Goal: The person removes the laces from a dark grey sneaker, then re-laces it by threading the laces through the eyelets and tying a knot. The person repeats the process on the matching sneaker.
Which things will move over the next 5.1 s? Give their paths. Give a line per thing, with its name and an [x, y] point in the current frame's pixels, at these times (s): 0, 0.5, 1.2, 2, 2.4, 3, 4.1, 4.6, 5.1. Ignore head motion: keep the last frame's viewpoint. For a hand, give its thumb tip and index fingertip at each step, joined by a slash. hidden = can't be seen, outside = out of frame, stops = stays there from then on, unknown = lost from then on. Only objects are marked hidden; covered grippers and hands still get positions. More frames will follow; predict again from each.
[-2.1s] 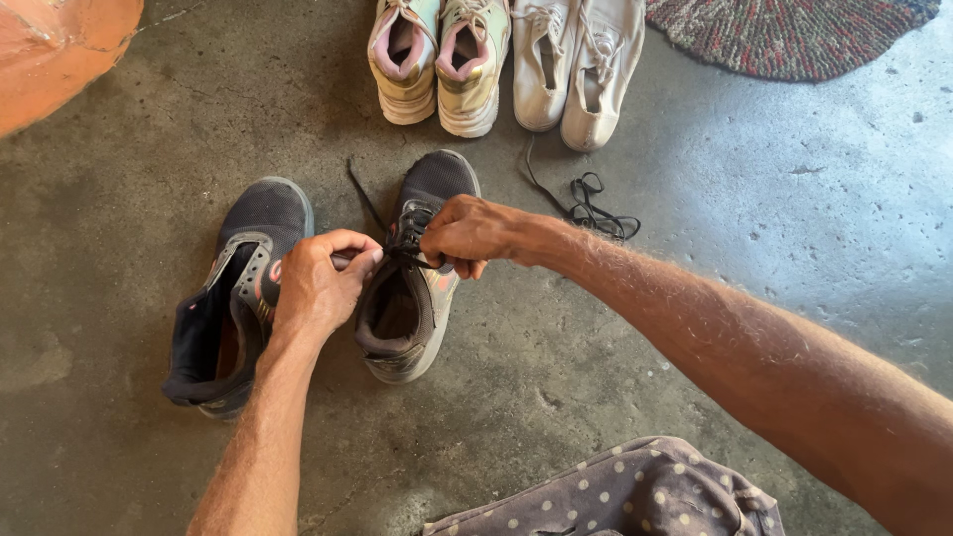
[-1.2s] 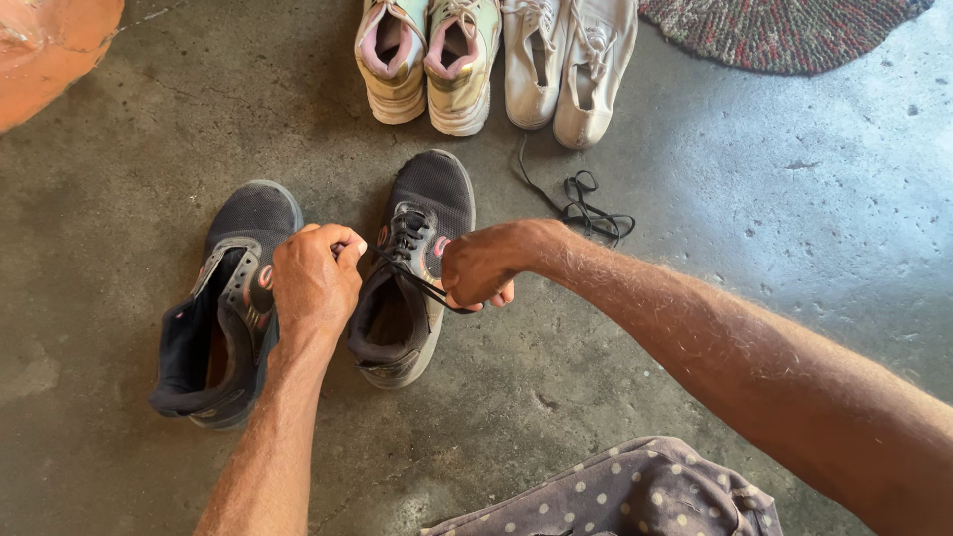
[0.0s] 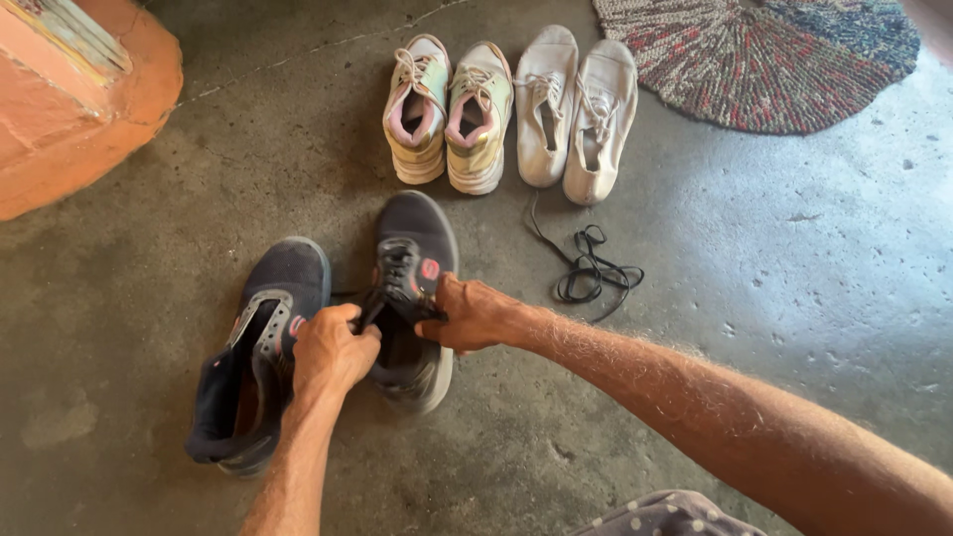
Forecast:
dark grey sneaker: [412, 301] [385, 232] [369, 167] [360, 134] [355, 110] [355, 126] stops
dark grey sneaker: [256, 354] [256, 354] [256, 354] [256, 354] [256, 354] [256, 354] [366, 299] [332, 303] [296, 312]
black shoelace: [593, 271] [593, 271] [593, 271] [593, 271] [593, 271] [593, 271] [593, 271] [575, 244] [416, 282]
black shoelace: [393, 275] [368, 208] [360, 149] [347, 113] [344, 86] [336, 95] stops
pastel sneaker with pink lining: [417, 110] [417, 110] [424, 78] [415, 102] [415, 90] [422, 107] stops
pastel sneaker with pink lining: [479, 118] [479, 118] [484, 86] [473, 93] [471, 82] [481, 109] stops
left hand: [375, 332]/[357, 313] [370, 279]/[338, 247] [399, 229]/[374, 223] [397, 196]/[380, 185] [390, 172]/[381, 149] [412, 221]/[377, 168] [421, 275]/[422, 255] [420, 275]/[419, 255] [378, 265]/[370, 238]
right hand: [417, 329]/[445, 312] [401, 317]/[425, 239] [435, 168]/[427, 96] [459, 172]/[433, 139] [461, 183]/[425, 121] [485, 206]/[456, 153] [511, 265]/[506, 229] [499, 254]/[497, 247] [426, 292]/[419, 277]

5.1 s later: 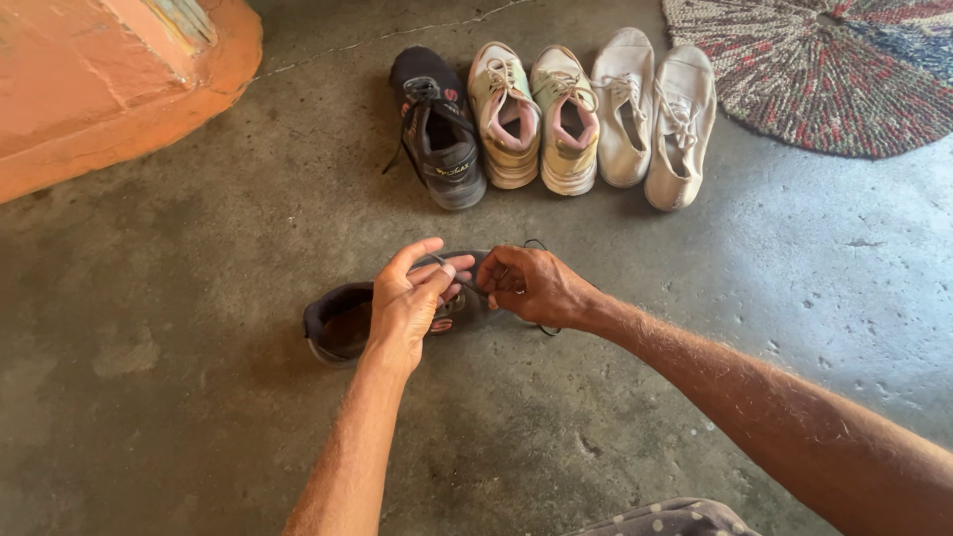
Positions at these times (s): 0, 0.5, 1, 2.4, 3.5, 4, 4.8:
dark grey sneaker: [390, 313] [390, 313] [390, 313] [432, 338] stops
black shoelace: [476, 286] [465, 280] [510, 302] [547, 330] [566, 298] [550, 332] [545, 336]
left hand: [449, 268]/[440, 240] [393, 237]/[403, 229] [434, 243]/[446, 235] [433, 314]/[443, 302] [444, 328]/[455, 307] [446, 322]/[448, 308] [444, 314]/[446, 306]
right hand: [491, 299]/[485, 283] [493, 299]/[487, 299] [463, 276]/[456, 270] [481, 309]/[480, 300] [475, 314]/[470, 304] [466, 294]/[462, 291] [486, 333]/[452, 297]

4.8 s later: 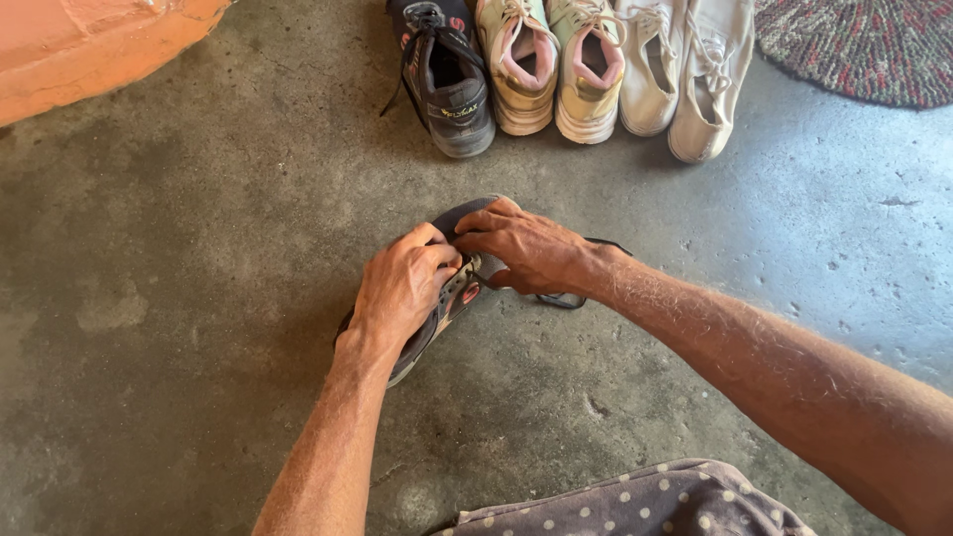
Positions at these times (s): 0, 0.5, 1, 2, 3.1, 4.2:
black shoelace: [557, 295] [558, 298] [559, 298] [564, 299] [555, 302] [484, 286]
left hand: [451, 269]/[453, 261] [453, 281]/[457, 265] [452, 275]/[458, 267] [457, 269]/[453, 268] [467, 290]/[471, 277] [428, 290]/[427, 275]
right hand: [494, 291]/[459, 252] [479, 284]/[461, 256] [476, 288]/[458, 252] [488, 266]/[441, 247] [493, 303]/[439, 247] [526, 303]/[462, 261]

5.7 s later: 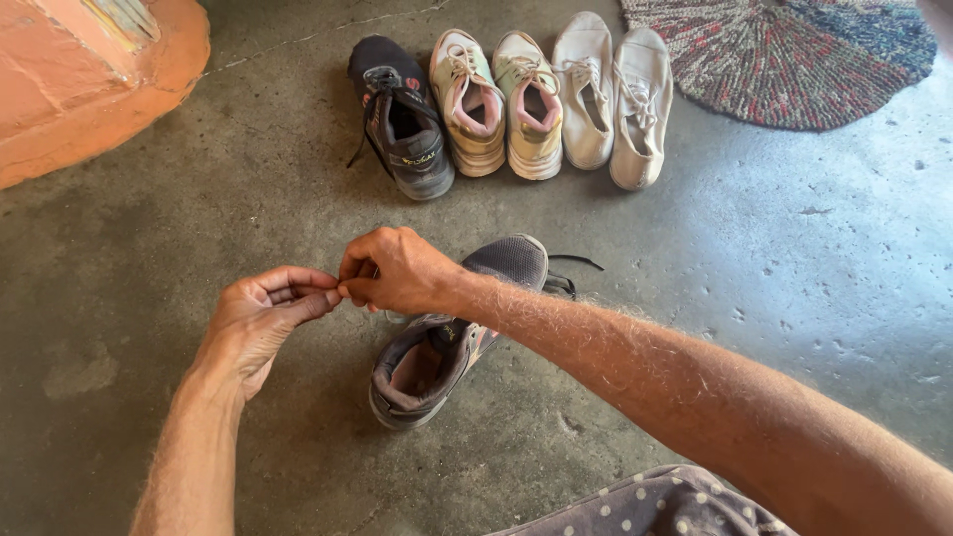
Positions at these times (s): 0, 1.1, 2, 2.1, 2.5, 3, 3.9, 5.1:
dark grey sneaker: [454, 331] [452, 328] [446, 320] [446, 320] [444, 316] [449, 312] [452, 309] [447, 315]
black shoelace: [447, 305] [470, 291] [532, 310] [532, 310] [504, 289] [524, 269] [522, 274] [508, 305]
left hand: [333, 301]/[333, 283] [434, 328]/[430, 308] [416, 304]/[411, 295] [412, 304]/[410, 297] [409, 302]/[405, 298] [413, 304]/[412, 299] [408, 300]/[418, 298] [394, 310]/[386, 288]
right hand: [344, 293]/[350, 288] [375, 182]/[371, 184] [443, 294]/[446, 292] [446, 300]/[452, 295] [432, 200]/[429, 205] [430, 286]/[434, 284] [431, 312]/[437, 303] [457, 288]/[422, 291]

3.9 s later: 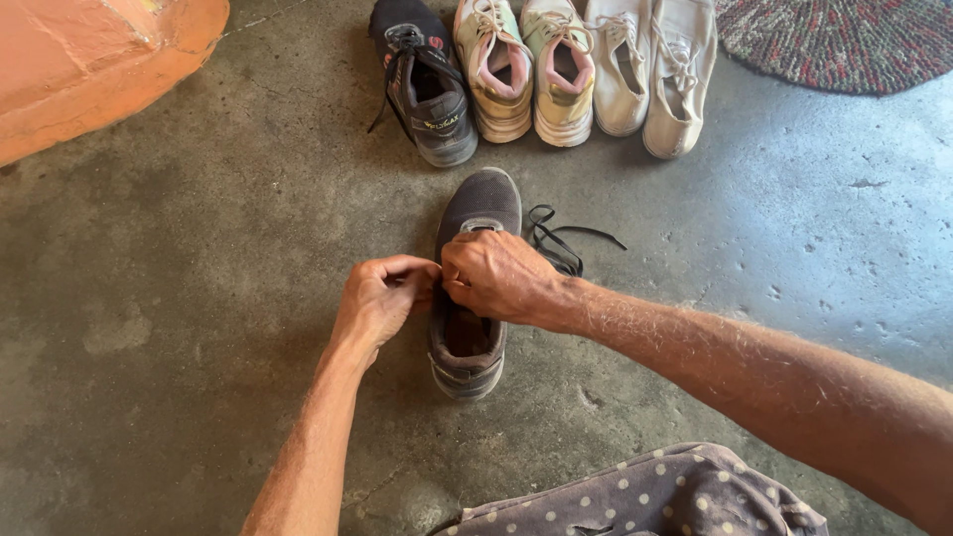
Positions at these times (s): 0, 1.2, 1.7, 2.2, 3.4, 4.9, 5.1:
dark grey sneaker: [474, 283] [467, 289] [457, 302] [461, 306] [467, 316] [463, 344] [463, 348]
black shoelace: [548, 250] [531, 282] [523, 284] [508, 285] [488, 302] [492, 297] [437, 315]
left hand: [429, 272]/[439, 270] [414, 281]/[407, 259] [390, 272]/[371, 255] [403, 270]/[381, 253] [431, 291]/[435, 290] [409, 287]/[415, 291] [406, 280]/[412, 286]
right hand: [452, 285]/[458, 276] [479, 261]/[443, 264] [481, 263]/[448, 257] [469, 280]/[454, 273] [455, 306]/[447, 287] [443, 320]/[440, 309] [442, 323]/[445, 317]

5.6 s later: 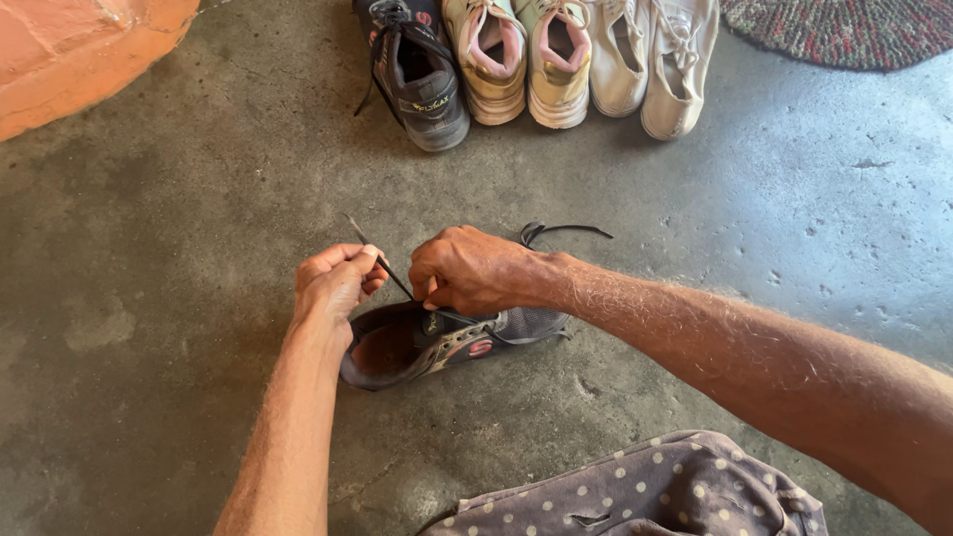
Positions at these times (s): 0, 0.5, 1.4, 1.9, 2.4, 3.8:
dark grey sneaker: [450, 331] [408, 267] [415, 283] [418, 298] [431, 301] [424, 304]
black shoelace: [424, 302] [419, 258] [472, 279] [485, 272] [476, 253] [414, 222]
left hand: [374, 248]/[381, 255] [297, 225]/[302, 230] [400, 276]/[402, 249] [406, 287]/[411, 270] [465, 279]/[460, 267] [360, 157]/[372, 171]
right hand: [426, 307]/[427, 302] [434, 240]/[443, 238] [454, 248]/[461, 241] [468, 263]/[479, 284] [460, 236]/[503, 254] [477, 122]/[449, 56]

